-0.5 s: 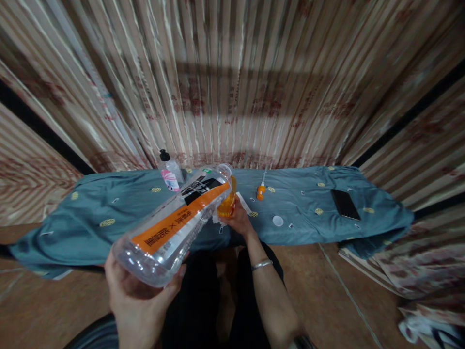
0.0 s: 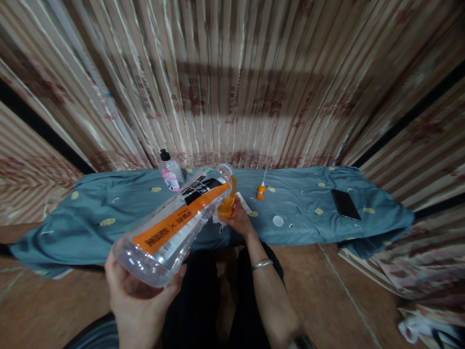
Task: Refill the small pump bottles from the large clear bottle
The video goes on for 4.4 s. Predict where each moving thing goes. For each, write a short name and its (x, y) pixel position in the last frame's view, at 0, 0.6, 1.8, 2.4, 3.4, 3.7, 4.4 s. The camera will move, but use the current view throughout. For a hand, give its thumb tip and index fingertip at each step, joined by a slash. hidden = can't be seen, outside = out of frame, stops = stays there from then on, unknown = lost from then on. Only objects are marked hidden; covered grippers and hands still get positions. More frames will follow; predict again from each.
large clear bottle with orange label: (177, 225) (176, 225) (179, 223) (186, 216) (192, 208) (188, 210) (182, 197)
left hand: (186, 264)/(131, 238) (185, 263)/(132, 237) (190, 261)/(138, 234) (163, 248)/(158, 228) (164, 232)/(179, 218) (161, 234)/(181, 221) (163, 228)/(179, 223)
right hand: (219, 219)/(228, 193) (219, 219)/(228, 194) (219, 219)/(228, 194) (218, 218)/(228, 193) (233, 208)/(247, 191) (203, 230)/(218, 198) (174, 213)/(187, 196)

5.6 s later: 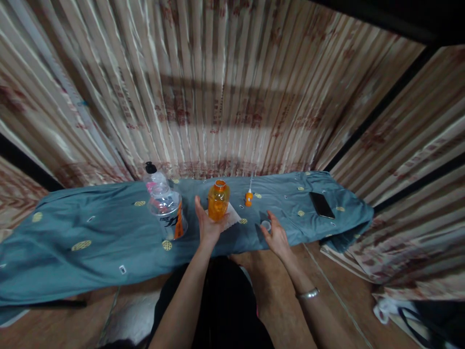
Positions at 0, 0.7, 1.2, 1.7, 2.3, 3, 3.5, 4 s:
orange pump head with tube: (248, 198) (253, 194) (339, 178) (313, 155) (294, 124) (228, 176) (227, 177) (226, 180)
left hand: (229, 214)/(204, 196) (227, 218)/(213, 201) (227, 217)/(214, 200) stops
right hand: (262, 224)/(265, 211) (255, 198)/(248, 194) (332, 181)/(322, 182) (303, 160)/(299, 149) (282, 132)/(279, 126) (220, 190)/(221, 188) (218, 193)/(221, 190) (214, 192)/(220, 189)

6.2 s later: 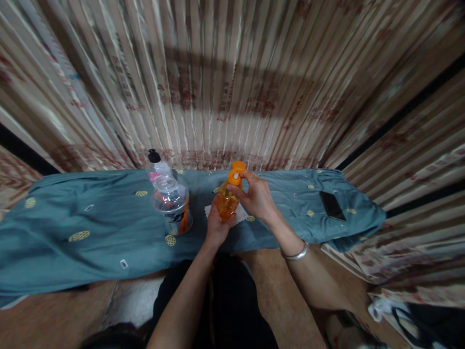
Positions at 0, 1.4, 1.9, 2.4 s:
orange pump head with tube: (236, 174) (238, 173) (228, 168) (239, 171)
white tissue: (239, 214) (256, 191) (237, 180) (243, 186)
right hand: (225, 185)/(231, 180) (252, 197)/(253, 192) (215, 187)/(218, 178) (222, 186)/(231, 178)

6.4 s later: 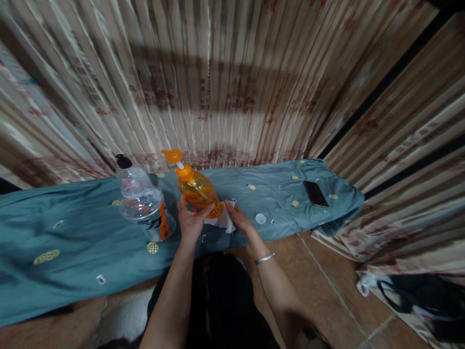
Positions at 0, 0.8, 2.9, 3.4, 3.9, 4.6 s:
small orange bottle: (201, 193) (230, 182) (254, 169) stops
orange pump head with tube: (179, 165) (230, 155) (264, 143) stops
left hand: (212, 203)/(191, 193) (237, 205)/(215, 188) (234, 214)/(217, 194) (235, 215)/(218, 193) (235, 217)/(218, 195) (203, 223)/(206, 227)
right hand: (222, 200)/(221, 213) (224, 196)/(235, 185) unknown

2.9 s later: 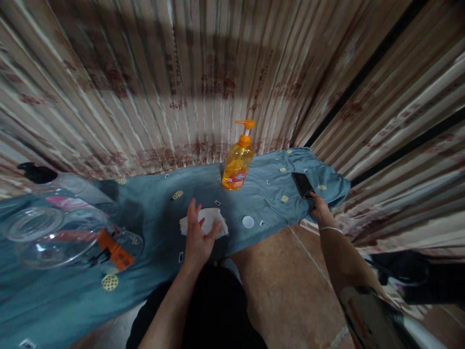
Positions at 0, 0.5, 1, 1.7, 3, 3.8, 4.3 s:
large clear bottle with orange label: (76, 240) (76, 240) (76, 240) (76, 240) hidden (126, 229) (109, 235)
left hand: (218, 221)/(196, 199) (219, 221)/(196, 198) (219, 224)/(197, 200) (176, 243)/(182, 244) unknown

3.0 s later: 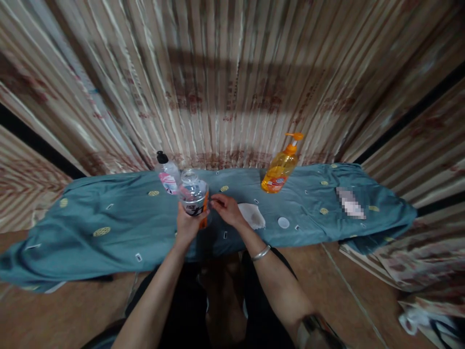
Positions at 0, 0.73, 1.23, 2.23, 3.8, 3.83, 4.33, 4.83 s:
large clear bottle with orange label: hidden (195, 201) (186, 202) (185, 199) (175, 201) stops
white bottle cap: (283, 223) (283, 223) (285, 220) (210, 181) (290, 220) stops
small clear bottle with pink label: (170, 177) (170, 177) (170, 177) (170, 177) (215, 178) (218, 179) (223, 204) (234, 220)
black pump head: (162, 157) (162, 157) (162, 157) (162, 157) (226, 158) (232, 159) (226, 186) (240, 188)
right hand: (210, 203)/(209, 200) (250, 196)/(251, 187) (282, 219)/(281, 214) (221, 189)/(222, 179) (216, 167)/(224, 162) (223, 168)/(231, 163) (218, 199)/(223, 186) (226, 196)/(227, 192)

